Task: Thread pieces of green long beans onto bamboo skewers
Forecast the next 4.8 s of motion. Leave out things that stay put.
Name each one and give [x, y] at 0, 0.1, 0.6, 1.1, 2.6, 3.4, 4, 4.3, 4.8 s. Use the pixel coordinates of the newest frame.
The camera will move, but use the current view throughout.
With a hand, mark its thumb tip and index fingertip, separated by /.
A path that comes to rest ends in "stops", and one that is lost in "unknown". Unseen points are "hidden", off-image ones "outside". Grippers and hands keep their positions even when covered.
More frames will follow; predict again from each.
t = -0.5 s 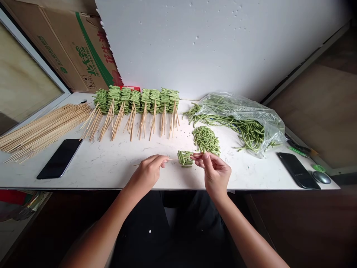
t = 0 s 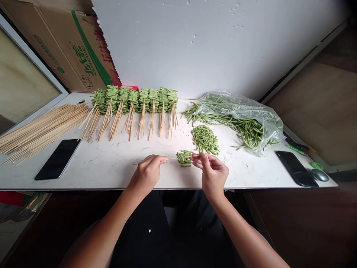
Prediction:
bamboo skewer with green bean pieces: [170, 159] [169, 159] [171, 161] [169, 161] [171, 164] [172, 161] [160, 151] stops
short green bean piece: [201, 153] [201, 153] [200, 154] [199, 154] [189, 164] [185, 158] [172, 148] stops
left hand: [154, 162]/[167, 161] [154, 162]/[167, 161] [154, 166]/[168, 165] [153, 167]/[167, 164] [156, 168]/[171, 166] [155, 167]/[169, 163] [150, 156]/[158, 154] stops
right hand: [203, 154]/[198, 155] [202, 154]/[198, 155] [202, 155]/[197, 155] [199, 156]/[196, 158] [191, 162]/[189, 164] [193, 162]/[186, 159] [196, 154]/[192, 149] [192, 150]/[189, 150] [194, 148]/[192, 148]

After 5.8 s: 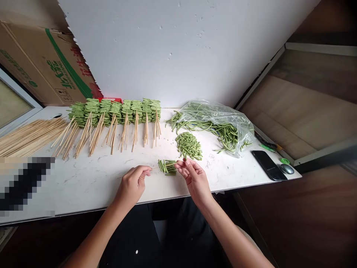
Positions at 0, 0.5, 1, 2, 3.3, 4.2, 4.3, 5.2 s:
bamboo skewer with green bean pieces: [155, 167] [155, 169] [155, 170] [154, 171] [156, 172] [158, 175] [158, 174] [148, 165]
short green bean piece: [185, 160] [185, 160] [184, 160] [183, 161] [183, 165] [175, 169] [174, 170] [168, 178]
left hand: [144, 171]/[151, 170] [146, 172]/[152, 172] [146, 172]/[152, 172] [143, 175]/[152, 173] [141, 179]/[154, 176] [142, 179]/[155, 177] [142, 178]/[155, 176] [139, 170]/[146, 168]
right hand: [187, 161]/[183, 160] [186, 162]/[182, 160] [186, 161]/[182, 161] [185, 163]/[183, 162] [182, 167]/[182, 166] [174, 174]/[174, 174] [174, 174]/[174, 174] [172, 174]/[171, 169]

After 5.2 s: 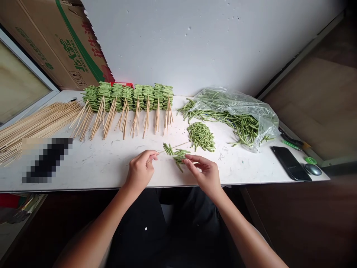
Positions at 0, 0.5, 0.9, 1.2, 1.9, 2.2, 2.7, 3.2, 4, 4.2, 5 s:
bamboo skewer with green bean pieces: [160, 153] [159, 151] [157, 150] [156, 148] [156, 149] [160, 151] [163, 155] [163, 155] [166, 156] stops
short green bean piece: [180, 167] [183, 166] [209, 130] hidden hidden hidden hidden hidden hidden hidden hidden
short green bean piece: hidden hidden hidden hidden [188, 149] [192, 144] [194, 147] stops
left hand: [150, 156]/[158, 155] [151, 154]/[157, 154] [149, 153]/[155, 153] [148, 152]/[154, 152] [148, 152]/[154, 152] [152, 154]/[158, 154] [154, 157]/[161, 157] [153, 160]/[162, 159] [153, 164]/[164, 161] stops
right hand: [184, 163]/[183, 158] [187, 167]/[186, 170] [210, 131]/[210, 132] [199, 134]/[198, 134] [189, 148]/[188, 149] [196, 144]/[192, 144] [197, 145]/[192, 146] [195, 146]/[194, 145] [196, 146]/[195, 146] [196, 146]/[195, 147] [194, 148]/[193, 148]

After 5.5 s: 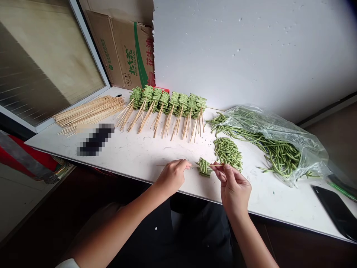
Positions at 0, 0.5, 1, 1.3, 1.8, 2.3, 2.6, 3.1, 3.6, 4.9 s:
bamboo skewer with green bean pieces: [193, 165] [191, 166] [191, 166] [192, 167] [191, 167] [192, 168] [193, 169] [195, 170] [183, 152] [179, 151]
short green bean piece: [225, 164] [222, 164] [223, 166] [223, 165] [221, 166] [217, 168] [215, 170] [209, 172] [195, 149] [191, 149]
left hand: [177, 169]/[190, 169] [177, 168]/[189, 170] [177, 169]/[189, 172] [177, 169]/[191, 169] [177, 169]/[191, 170] [178, 170]/[191, 171] [179, 171]/[193, 172] [183, 171]/[195, 172] [175, 155]/[182, 156] [173, 153]/[178, 154]
right hand: [225, 165]/[221, 166] [224, 168]/[219, 166] [223, 170]/[220, 168] [224, 168]/[220, 167] [221, 170]/[217, 169] [217, 172]/[213, 171] [213, 173]/[211, 173] [210, 173]/[207, 171] [216, 167]/[215, 158] [204, 167]/[205, 170]

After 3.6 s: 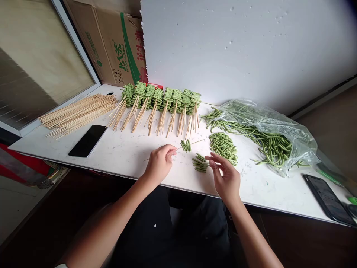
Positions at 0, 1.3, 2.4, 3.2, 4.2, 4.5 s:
bamboo skewer with green bean pieces: [178, 148] [174, 147] [182, 151] [183, 155] [181, 155] [180, 155]
short green bean piece: [190, 145] [186, 145] [194, 150] [196, 154] [194, 156] [193, 155]
short green bean piece: hidden hidden [217, 151] [215, 152] [211, 155] [209, 155]
left hand: [171, 152]/[177, 152] [168, 150]/[174, 151] [174, 153]/[180, 154] [177, 155]/[182, 157] [166, 158]/[180, 158] [165, 158]/[179, 157]
right hand: [211, 162]/[211, 153] [200, 162]/[200, 165] [219, 152]/[216, 151] [217, 153]/[214, 151] [211, 157]/[210, 155] [210, 159]/[209, 155]

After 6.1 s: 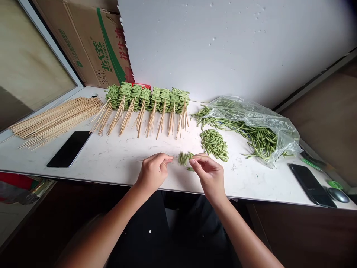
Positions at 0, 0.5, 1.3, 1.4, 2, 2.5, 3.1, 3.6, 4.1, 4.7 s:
bamboo skewer with green bean pieces: [173, 158] [174, 158] [174, 158] [174, 158] [167, 151] [168, 152] [168, 150] [174, 155] stops
short green bean piece: [191, 157] [190, 157] [189, 156] [189, 156] [181, 148] [181, 149] [181, 147] [188, 154] stops
short green bean piece: hidden hidden hidden hidden hidden [191, 169] [202, 149] [205, 151] [204, 150] [203, 149]
left hand: [164, 159]/[172, 161] [162, 159]/[172, 161] [164, 158]/[173, 160] [164, 158]/[172, 161] [161, 153]/[166, 154] [161, 153]/[167, 155] [161, 153]/[166, 154] [167, 156]/[172, 158] stops
right hand: [191, 160]/[191, 161] [190, 160]/[190, 161] [186, 163]/[187, 161] [186, 163]/[187, 161] [198, 166]/[195, 166] [193, 167]/[193, 170] [203, 157]/[203, 151] [208, 149]/[203, 150] [206, 150]/[201, 151] [204, 152]/[199, 150]

